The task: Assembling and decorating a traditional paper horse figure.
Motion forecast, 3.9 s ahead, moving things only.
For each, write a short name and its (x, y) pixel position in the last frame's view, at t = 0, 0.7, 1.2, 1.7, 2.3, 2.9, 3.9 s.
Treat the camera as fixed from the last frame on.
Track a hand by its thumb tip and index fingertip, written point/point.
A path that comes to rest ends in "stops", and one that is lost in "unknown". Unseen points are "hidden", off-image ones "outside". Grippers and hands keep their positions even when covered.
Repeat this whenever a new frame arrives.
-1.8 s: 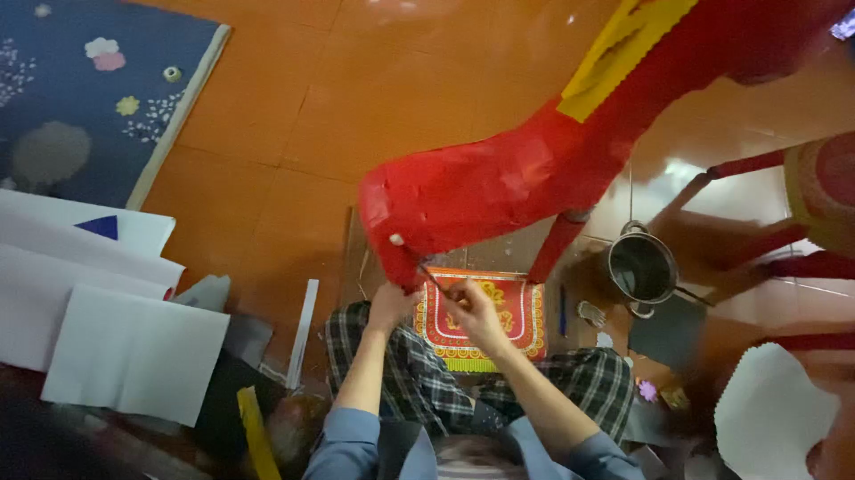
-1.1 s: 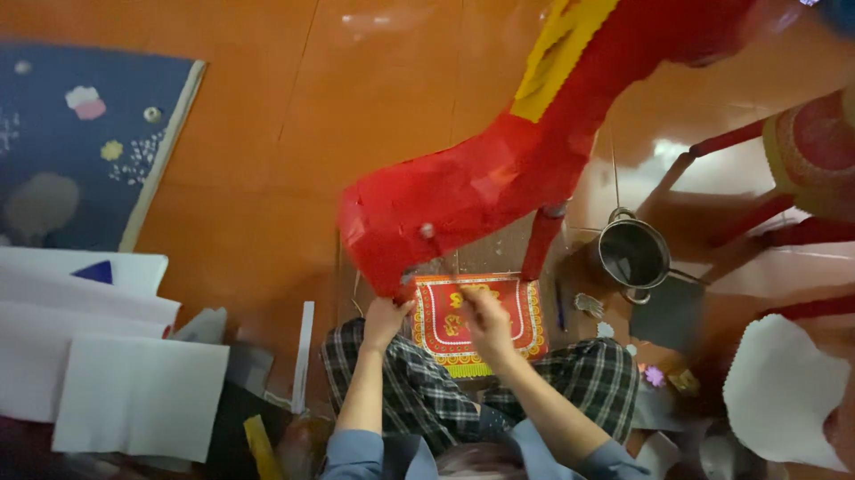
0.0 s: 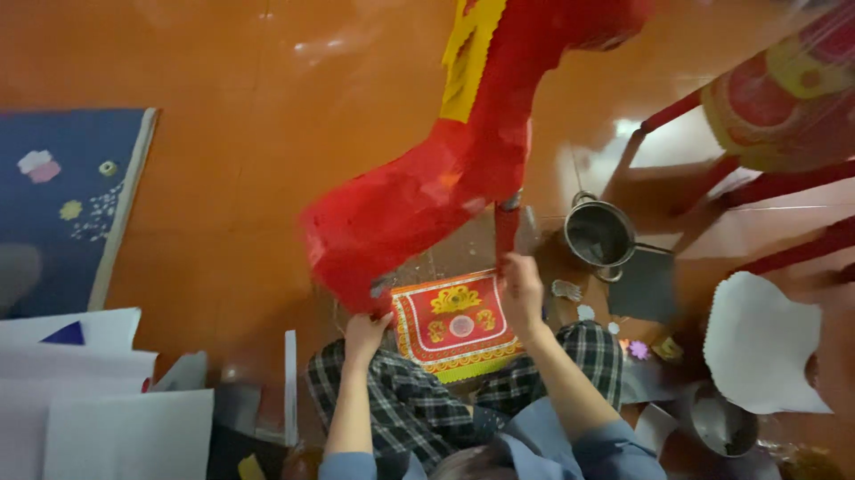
thin wooden glue brush: (516, 243) (490, 226) (552, 216) (606, 261) (574, 262) (488, 353) (524, 298)
left hand: (396, 311)/(383, 317) (400, 306)/(379, 311) (389, 321)/(373, 323) (417, 349)/(415, 350) (447, 359)/(430, 322) (423, 356)/(427, 330) (401, 340)/(397, 334)
right hand: (511, 282)/(504, 255) (503, 277)/(498, 267) (583, 253)/(580, 228) (615, 268)/(617, 267) (590, 289)/(586, 284) (515, 334)/(509, 336) (538, 310)/(539, 307)

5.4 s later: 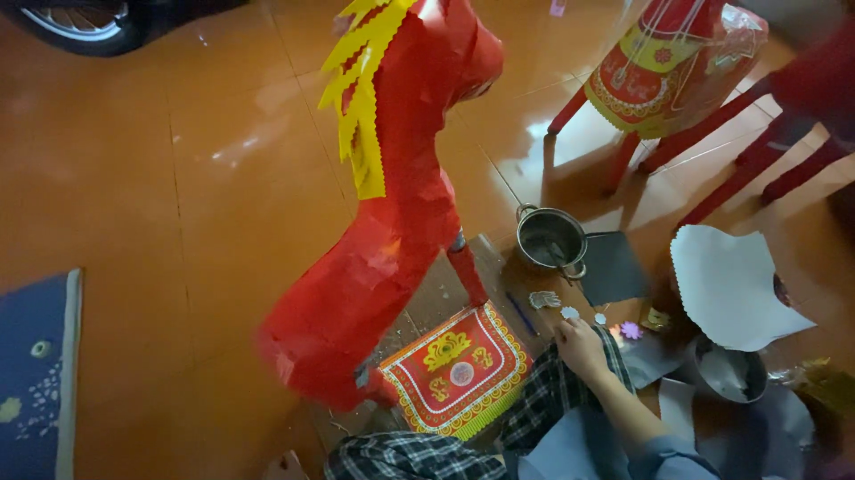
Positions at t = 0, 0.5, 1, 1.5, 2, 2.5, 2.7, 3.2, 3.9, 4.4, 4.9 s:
white fringed paper strip: hidden hidden (309, 466) (484, 336) (486, 152) (456, 143) (448, 145) (447, 146) (433, 146) stops
right hand: (555, 328)/(562, 340) (552, 328)/(554, 328) (478, 348)/(477, 353) (491, 311)/(497, 307) (471, 64)/(465, 50) (451, 65)/(463, 43) (444, 84)/(452, 56) (451, 64)/(463, 35) (569, 259)/(570, 255) (667, 351)/(664, 349) (545, 302)/(536, 294)

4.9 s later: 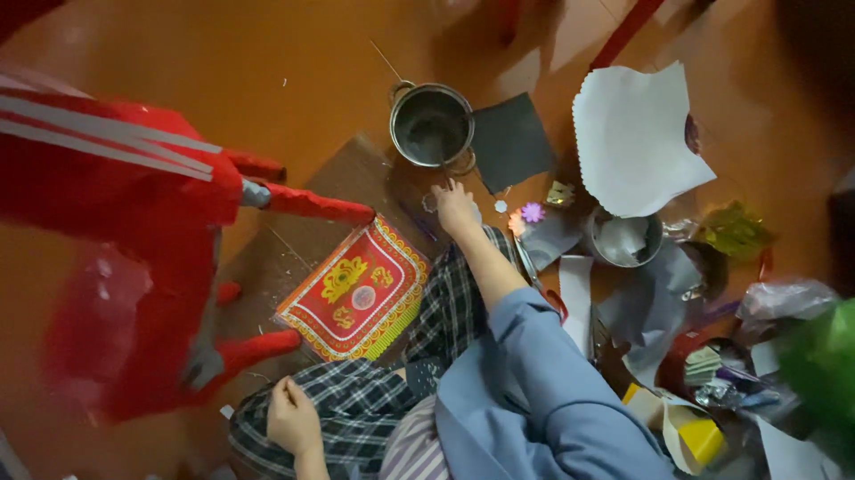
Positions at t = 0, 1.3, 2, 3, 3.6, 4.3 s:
thin wooden glue brush: (461, 157) (461, 157) (461, 157) (461, 157) (438, 176) hidden
colorful printed paper cutout: (433, 201) (354, 328) (339, 346) (357, 330) (417, 205) (417, 205)
left hand: (287, 382)/(287, 379) (362, 332)/(357, 316) (363, 339)/(357, 319) (375, 329)/(364, 308) (275, 387)/(277, 382) (279, 379)/(281, 372)
right hand: (443, 202)/(434, 193) (367, 342)/(375, 335) (362, 349)/(354, 345) (372, 312)/(373, 309) (444, 192)/(444, 186) (445, 183)/(452, 176)

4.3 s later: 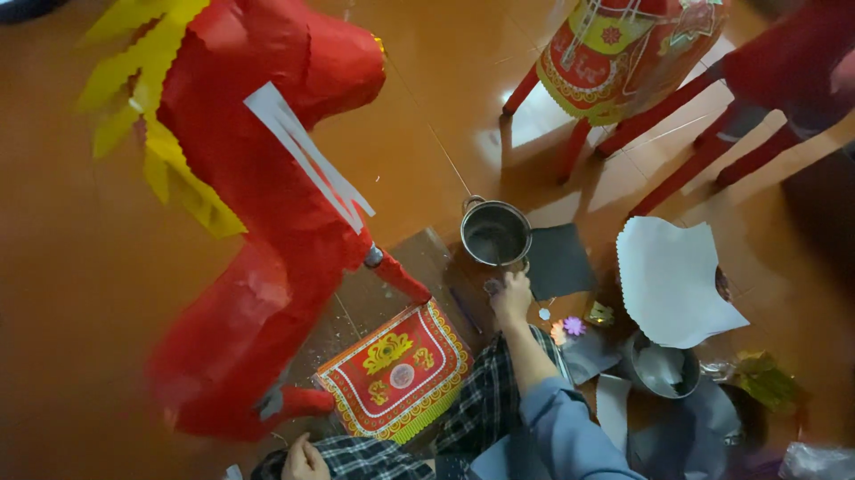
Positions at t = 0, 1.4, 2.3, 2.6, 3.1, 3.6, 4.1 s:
colorful printed paper cutout: (493, 287) hidden (411, 334) (388, 369) (383, 346) (264, 135) (242, 95)
left hand: (303, 440)/(307, 434) (306, 435)/(307, 433) (420, 373)/(411, 352) (396, 373)/(384, 362) (369, 367)/(365, 366) (256, 153)/(31, 83) (237, 108)/outside
right hand: (497, 281)/(504, 277) (467, 249)/(464, 252) (423, 343)/(412, 328) (407, 366)/(394, 343) (395, 346)/(399, 348) (273, 138)/(274, 115) (265, 98)/(280, 71)

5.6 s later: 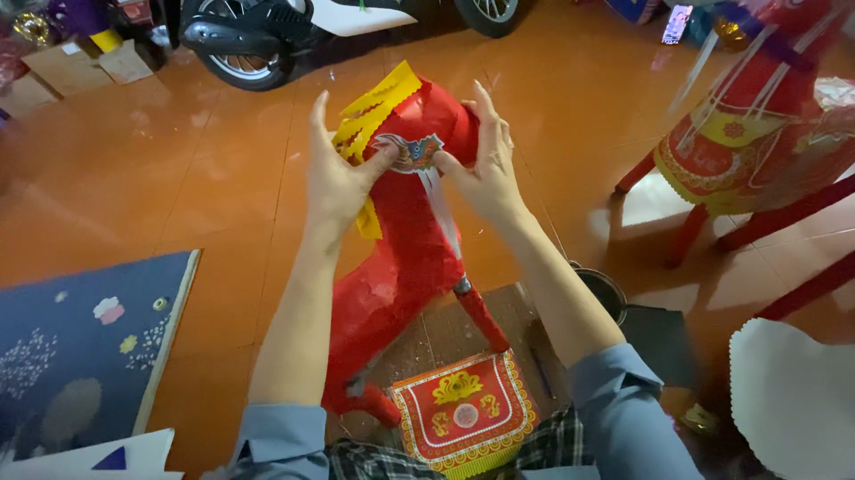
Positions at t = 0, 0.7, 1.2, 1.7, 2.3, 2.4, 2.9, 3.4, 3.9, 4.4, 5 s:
left hand: (396, 146)/(329, 93) (292, 232)/(239, 192) outside outside (318, 459)/(313, 457) (316, 463)/(310, 461) (310, 458)/(308, 464) (349, 452)/(344, 451) outside outside outside
right hand: (439, 156)/(474, 89) (514, 188)/(533, 155) (548, 390)/(531, 388) (548, 387)/(533, 381) (561, 387)/(551, 381) (567, 385)/(557, 378) (555, 390)/(546, 384) (480, 437)/(475, 421) (480, 439)/(477, 427) (481, 434)/(479, 424) (484, 441)/(483, 429)

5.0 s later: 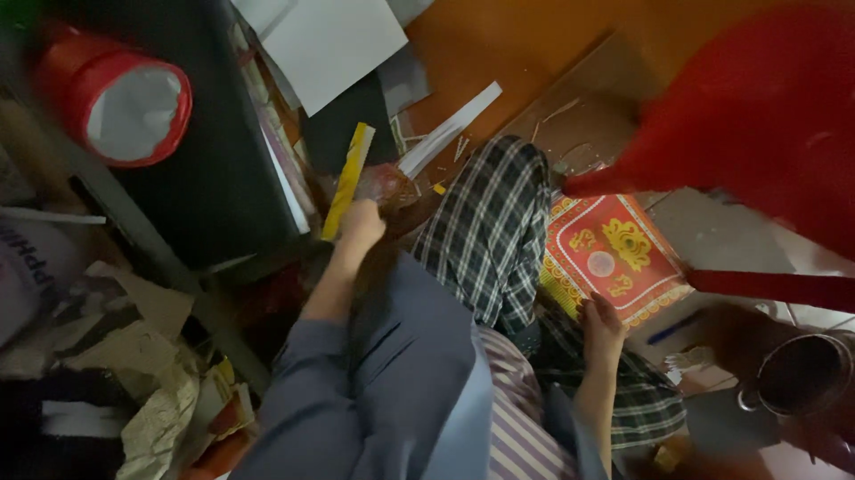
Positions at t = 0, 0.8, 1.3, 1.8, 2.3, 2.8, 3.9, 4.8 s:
long grey scalloped paper cutout: (367, 213) (599, 242) (616, 262) (606, 257) (605, 265) (604, 265) (594, 252) (621, 261)
left hand: (384, 198)/(374, 191) (598, 261)/(601, 240) (600, 280)/(596, 255) (581, 276)/(588, 266) (573, 271)/(580, 266) (568, 272)/(572, 257) (539, 251)/(539, 257) (623, 255)/(648, 248)
right hand: (589, 302)/(596, 292) (578, 290)/(589, 286) (586, 283)/(577, 290) (572, 278)/(571, 291) (564, 280)/(564, 280) (579, 284)/(577, 288) (564, 282)/(575, 287) (597, 273)/(591, 274)

